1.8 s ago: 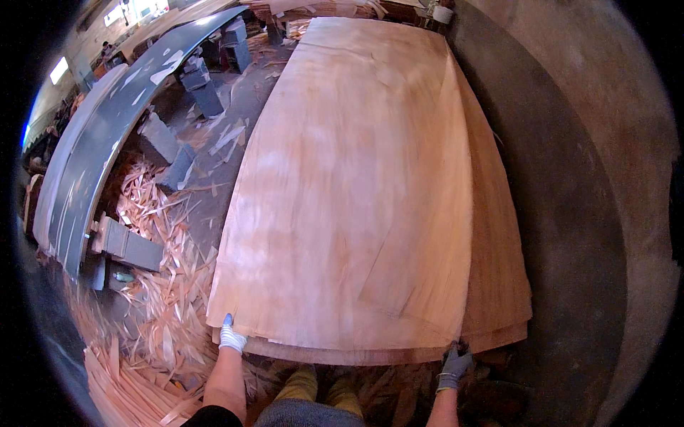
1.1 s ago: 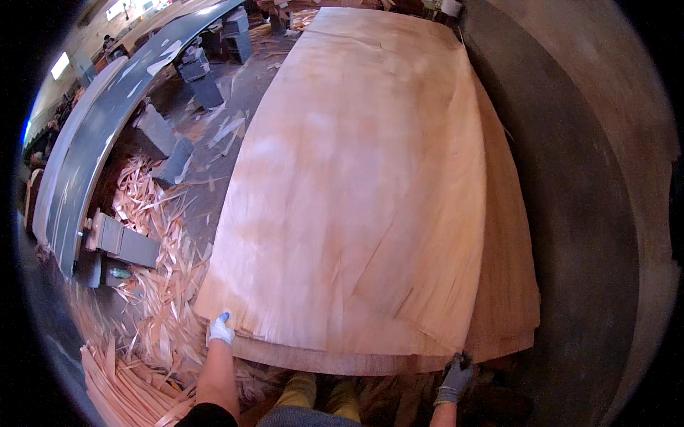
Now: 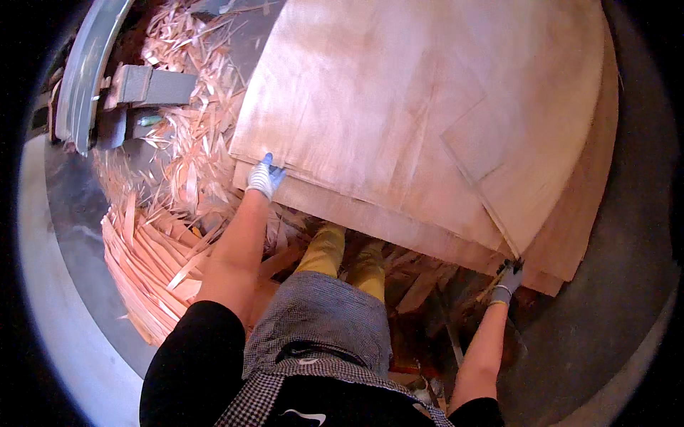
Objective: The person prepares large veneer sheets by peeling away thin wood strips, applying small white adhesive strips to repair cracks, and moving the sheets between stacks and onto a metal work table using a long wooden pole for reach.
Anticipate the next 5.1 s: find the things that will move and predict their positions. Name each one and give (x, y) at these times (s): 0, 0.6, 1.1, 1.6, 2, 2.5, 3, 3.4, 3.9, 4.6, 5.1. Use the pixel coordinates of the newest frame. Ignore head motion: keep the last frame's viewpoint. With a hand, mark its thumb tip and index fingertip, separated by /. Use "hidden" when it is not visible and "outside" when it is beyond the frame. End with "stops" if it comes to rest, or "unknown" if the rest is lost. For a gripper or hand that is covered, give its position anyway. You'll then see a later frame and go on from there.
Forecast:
large veneer sheet: (427, 80) (435, 86) (454, 60) (466, 59) (465, 38) (465, 38) (465, 38) (475, 49) (470, 20) outside outside
long bamboo pole: (492, 286) (479, 289) (482, 252) (525, 284) (551, 294) (596, 189) (535, 87) (542, 47) outside (95, 26) (59, 81)
left hand: (269, 156)/(272, 159) (267, 151)/(272, 155) (364, 207)/(369, 189) (350, 202)/(355, 182) (358, 222)/(357, 202) (328, 242)/(320, 231) (292, 169)/(296, 167) (302, 157)/(303, 151) (318, 170)/(313, 162) (152, 189)/(160, 182) (97, 175)/(104, 174)
right hand: (510, 263)/(517, 262) (499, 268)/(508, 264) (430, 291)/(442, 288) (480, 323)/(481, 328) (493, 345)/(494, 350) (499, 321)/(497, 321) (480, 295)/(487, 297) (483, 304)/(492, 299) (465, 254)/(467, 266) (123, 105)/(128, 114) (114, 117)/(111, 107)

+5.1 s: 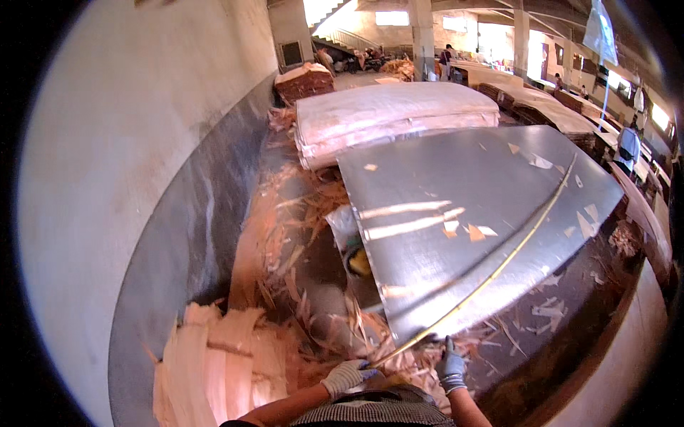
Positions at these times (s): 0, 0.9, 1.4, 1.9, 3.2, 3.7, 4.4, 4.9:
long bamboo pole: (502, 265) (346, 129) (311, 105) (304, 99) (314, 88) stops
thin veneer scrap strips: (408, 218) (396, 200) (329, 156) hidden hidden hidden hidden hidden
large cracked veneer sheet: (395, 104) (395, 104) (395, 104) (395, 104) (326, 98) (323, 94) (325, 105) (333, 115)
left hand: (375, 374)/(367, 369) (281, 212)/(284, 215) (269, 166)/(271, 170) (266, 143)/(267, 145) (306, 104)/(308, 107) (308, 105)/(309, 107) (308, 114)/(309, 116) (308, 114)/(309, 117)
right hand: (438, 355)/(444, 340) (397, 230)/(407, 226) (334, 177)/(338, 175) (318, 167)/(320, 170) (302, 116)/(303, 118) (305, 107)/(309, 106) (305, 118)/(307, 118) (308, 137)/(310, 143)

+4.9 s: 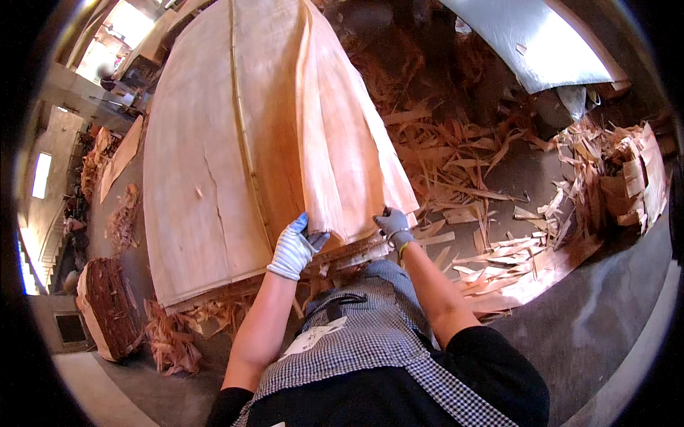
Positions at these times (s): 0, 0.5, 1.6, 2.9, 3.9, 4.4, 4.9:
long bamboo pole: (240, 128) (240, 128) (246, 295) (270, 332) (584, 256) (634, 103) (643, 84)
large cracked veneer sheet: (321, 128) (321, 125) (277, 129) (242, 141) (350, 84) (444, 25) (484, 7)
small black knife: hidden hidden hidden (367, 274) (527, 275) (597, 207) (624, 143)
left hand: (301, 215)/(311, 215) (289, 219)/(290, 210) (204, 279)/(203, 271) (216, 285)/(226, 274) (318, 264)/(306, 243) (487, 72)/(485, 69) (549, 50)/(543, 44)
right hand: (370, 218)/(378, 215) (380, 210)/(380, 211) (295, 289)/(295, 288) (351, 232)/(356, 240) (529, 233)/(531, 238) (601, 172)/(603, 178) (620, 116)/(621, 120)

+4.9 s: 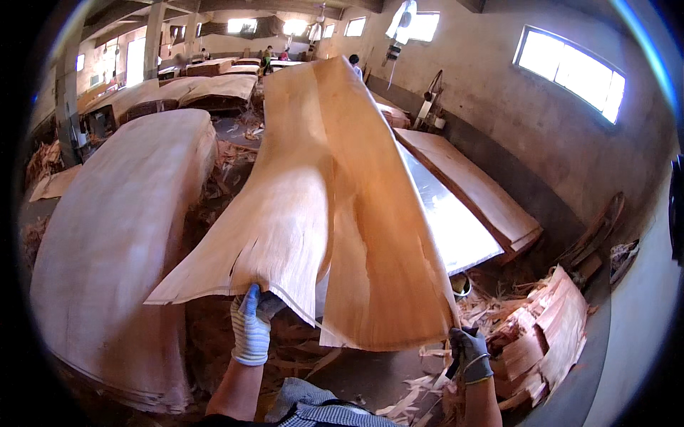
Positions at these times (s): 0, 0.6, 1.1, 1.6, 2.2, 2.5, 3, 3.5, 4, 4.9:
long bamboo pole: (453, 310) (460, 250) (487, 260) (477, 273) (473, 276) (475, 262) (487, 248) (483, 241) (437, 161) (432, 146)
large cracked veneer sheet: (326, 197) (378, 191) (386, 187) (402, 190) (407, 192) (393, 193) (407, 190) (411, 189) (410, 206) (395, 198)
small black knife: (453, 366) (466, 292) hidden hidden hidden hidden hidden hidden hidden hidden
left hand: (249, 287)/(256, 276) (314, 257)/(317, 250) (364, 271)/(356, 266) (374, 286)/(363, 287) (385, 308)/(384, 313) (344, 296)/(333, 287) (359, 305)/(337, 295) (378, 294)/(361, 284) (381, 293)/(367, 280) (388, 297)/(370, 286)
right hand: (453, 330)/(454, 335) (461, 265)/(462, 267) (468, 248)/(468, 251) (463, 307)/(464, 307) (462, 314)/(462, 314) (463, 284)/(463, 284) (481, 262)/(481, 263) (477, 253)/(477, 256) (476, 254)/(475, 256) (486, 263)/(487, 261)

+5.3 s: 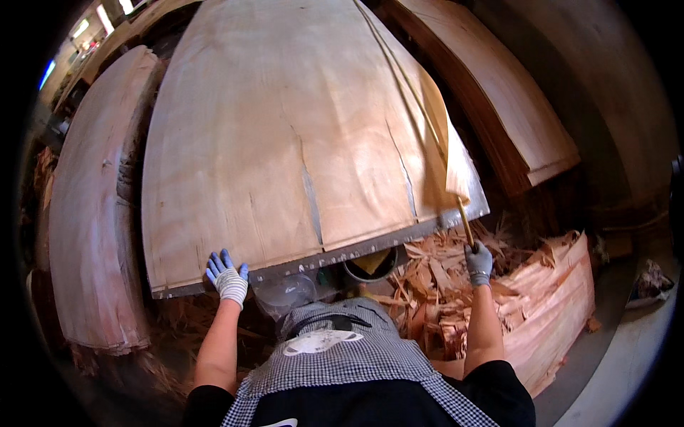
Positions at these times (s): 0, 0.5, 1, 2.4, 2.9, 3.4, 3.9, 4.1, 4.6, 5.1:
long bamboo pole: (419, 107) (374, 101) (205, 165) (364, 255) stops
large cracked veneer sheet: (294, 123) (426, 176) stops
small tan veneer piece: hidden hidden hidden (523, 377) (523, 388) (528, 373) (527, 361) (526, 361) (525, 358) (527, 352)
split veneer offcut: hidden hidden hidden (525, 403) (532, 417) (542, 417) (538, 416) (537, 416) (528, 409) (518, 410)
small black knife: hidden hidden hidden hidden hidden (490, 383) (470, 391) (471, 393) (459, 390) (453, 393)
left hand: (243, 268)/(222, 251) (269, 294)/(256, 271) (198, 274)/(178, 267) (350, 333)/(361, 320) (409, 336)/(415, 330) (473, 379)/(481, 364) (502, 360)/(497, 358) (502, 360)/(497, 357) (501, 358)/(495, 355) (513, 334)/(509, 331)
right hand: (467, 247)/(472, 244) (430, 270)/(432, 279) (315, 257)/(318, 257) (466, 388)/(468, 387) (497, 393)/(503, 390) (511, 370)/(513, 364) (467, 391)/(476, 391) (469, 396)/(477, 395) (461, 391)/(460, 387) (453, 394)/(458, 389)

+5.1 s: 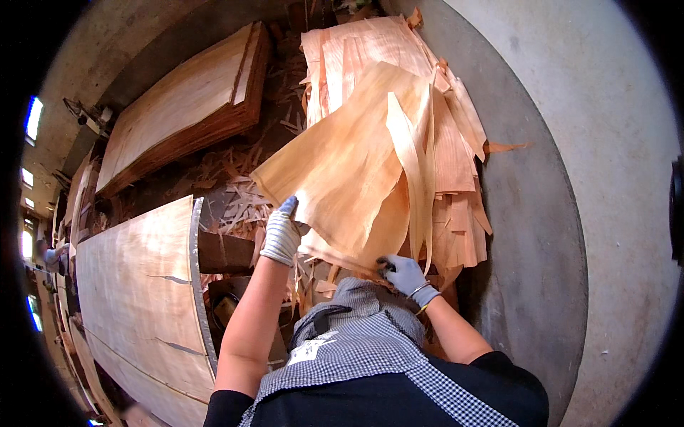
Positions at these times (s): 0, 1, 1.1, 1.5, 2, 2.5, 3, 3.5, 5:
small tan veneer piece: (342, 160) (183, 232) (173, 250) (232, 290) (184, 325) (145, 371) (168, 326) (168, 315) (163, 324)
split veneer offcut: (406, 197) (393, 163) (391, 162) (358, 158) stops
small black knife: (383, 267) (337, 257) (333, 256) (317, 253) (268, 266) (225, 276) (191, 284) (228, 298) (193, 334)
left hand: (291, 199)/(296, 198) (124, 316)/(125, 304) (134, 334)/(132, 323) (221, 320)/(213, 295) (190, 389)/(170, 376) (188, 402)/(164, 394) (223, 374)/(217, 370) (204, 357)/(208, 360) (177, 344)/(171, 338)
right hand: (381, 270)/(381, 258) (436, 137)/(439, 133) (436, 138)/(438, 135) (297, 230)/(294, 229) (163, 261)/(154, 263) (99, 332)/(102, 332) (196, 295)/(198, 292) (231, 311)/(235, 307) (196, 336)/(201, 333)

